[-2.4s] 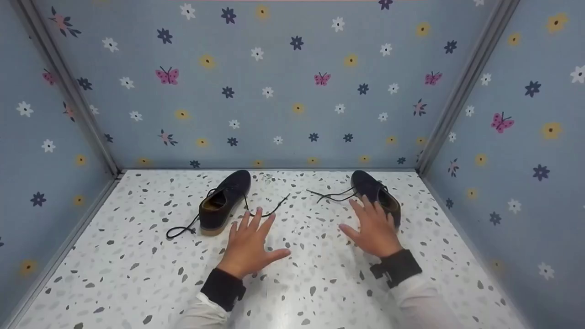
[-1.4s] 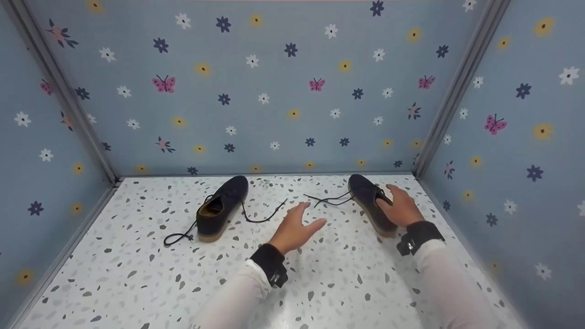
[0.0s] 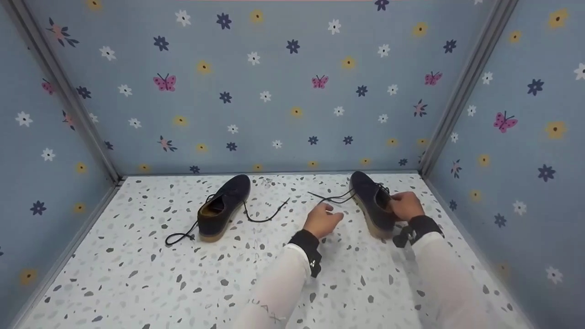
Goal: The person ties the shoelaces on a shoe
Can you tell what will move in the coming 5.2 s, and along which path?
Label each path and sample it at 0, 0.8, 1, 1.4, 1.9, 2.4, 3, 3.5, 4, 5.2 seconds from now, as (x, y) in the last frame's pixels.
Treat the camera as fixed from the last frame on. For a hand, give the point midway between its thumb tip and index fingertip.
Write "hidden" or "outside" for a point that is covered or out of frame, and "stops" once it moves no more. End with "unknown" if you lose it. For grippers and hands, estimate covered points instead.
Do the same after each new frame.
navy suede shoe: (373, 203) (342, 205) (335, 207) (317, 211) (306, 221) (302, 232) (302, 252) (303, 254) (300, 258) (300, 258)
black shoelace: (342, 197) (335, 197) (330, 199) (319, 204) (316, 212) (312, 211) (325, 236) (324, 238) (319, 235) (312, 238)
left hand: (331, 207) (336, 209) (334, 212) (317, 221) (298, 222) (280, 229) (280, 243) (290, 246) (286, 251) (253, 203)
right hand: (382, 197) (354, 204) (347, 207) (330, 205) (315, 210) (313, 201) (346, 198) (358, 198) (355, 202) (346, 206)

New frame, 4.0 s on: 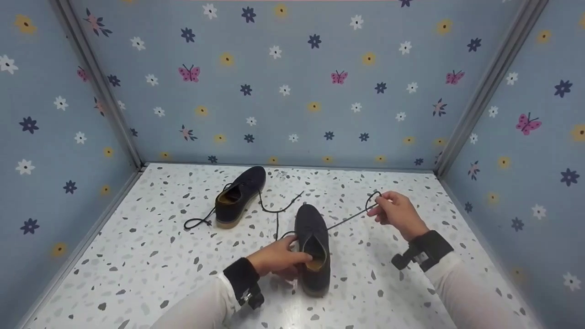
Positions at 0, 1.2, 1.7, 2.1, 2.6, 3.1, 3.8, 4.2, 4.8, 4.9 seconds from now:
left hand: (299, 241) (269, 193) (279, 200) (277, 202) (273, 206) (275, 207) (278, 210) (277, 209) (296, 195) (301, 193)
right hand: (369, 197) (360, 200) (357, 196) (351, 196) (345, 202) (342, 205) (345, 206) (345, 206) (349, 205) (350, 206)

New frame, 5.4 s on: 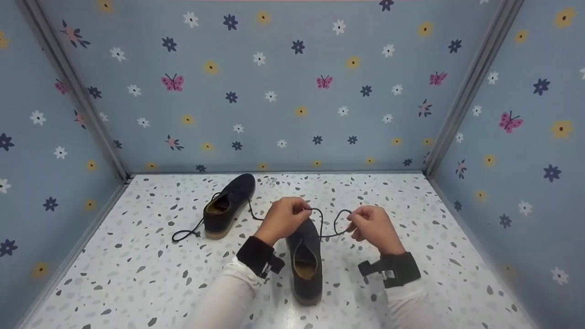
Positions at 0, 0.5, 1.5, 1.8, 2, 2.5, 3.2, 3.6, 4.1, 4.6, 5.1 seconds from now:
black shoelace: (322, 234) (320, 233) (318, 224) (318, 220) (318, 219) (314, 219) (309, 217) stops
left hand: (305, 207) (299, 216) (295, 215) (298, 215) stops
right hand: (342, 214) (343, 209) (326, 192) (320, 188) (318, 189) (313, 189) (298, 183) (287, 184) (291, 188) (308, 192) (317, 217)

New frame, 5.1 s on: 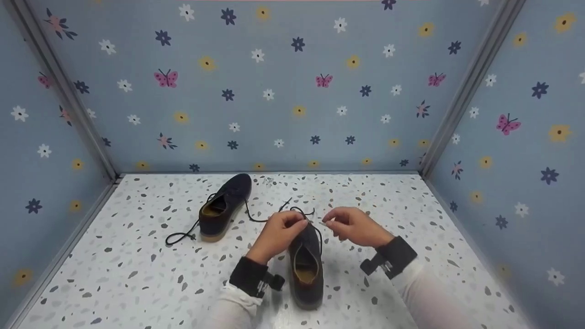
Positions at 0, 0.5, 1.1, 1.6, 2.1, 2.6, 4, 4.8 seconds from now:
right hand: (318, 219) (312, 227) (317, 228) (327, 223) (332, 221) (332, 223) (328, 222) (321, 224)

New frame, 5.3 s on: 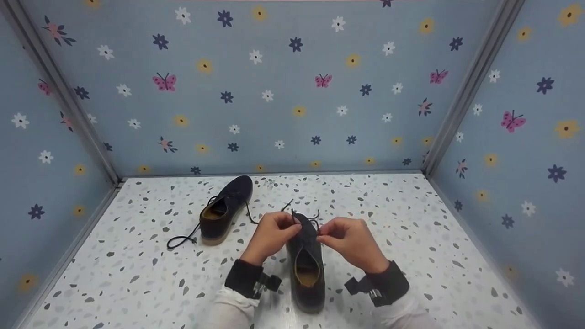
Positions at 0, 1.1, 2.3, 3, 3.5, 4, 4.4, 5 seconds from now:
right hand: (311, 233) (303, 242) (306, 224) (305, 234) (306, 227) (314, 202) (321, 199) (311, 210)

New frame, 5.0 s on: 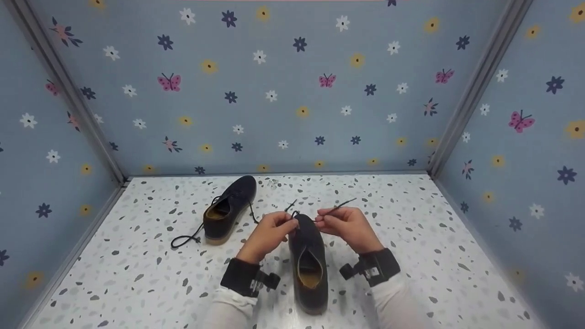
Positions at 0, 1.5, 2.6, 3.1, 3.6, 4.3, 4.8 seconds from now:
black shoelace: (309, 225) (311, 237) (310, 242) stops
left hand: (290, 220) (284, 207) (283, 215) (282, 218) stops
right hand: (314, 211) (328, 203) (326, 206) (327, 209) (329, 211) (330, 213) (325, 211)

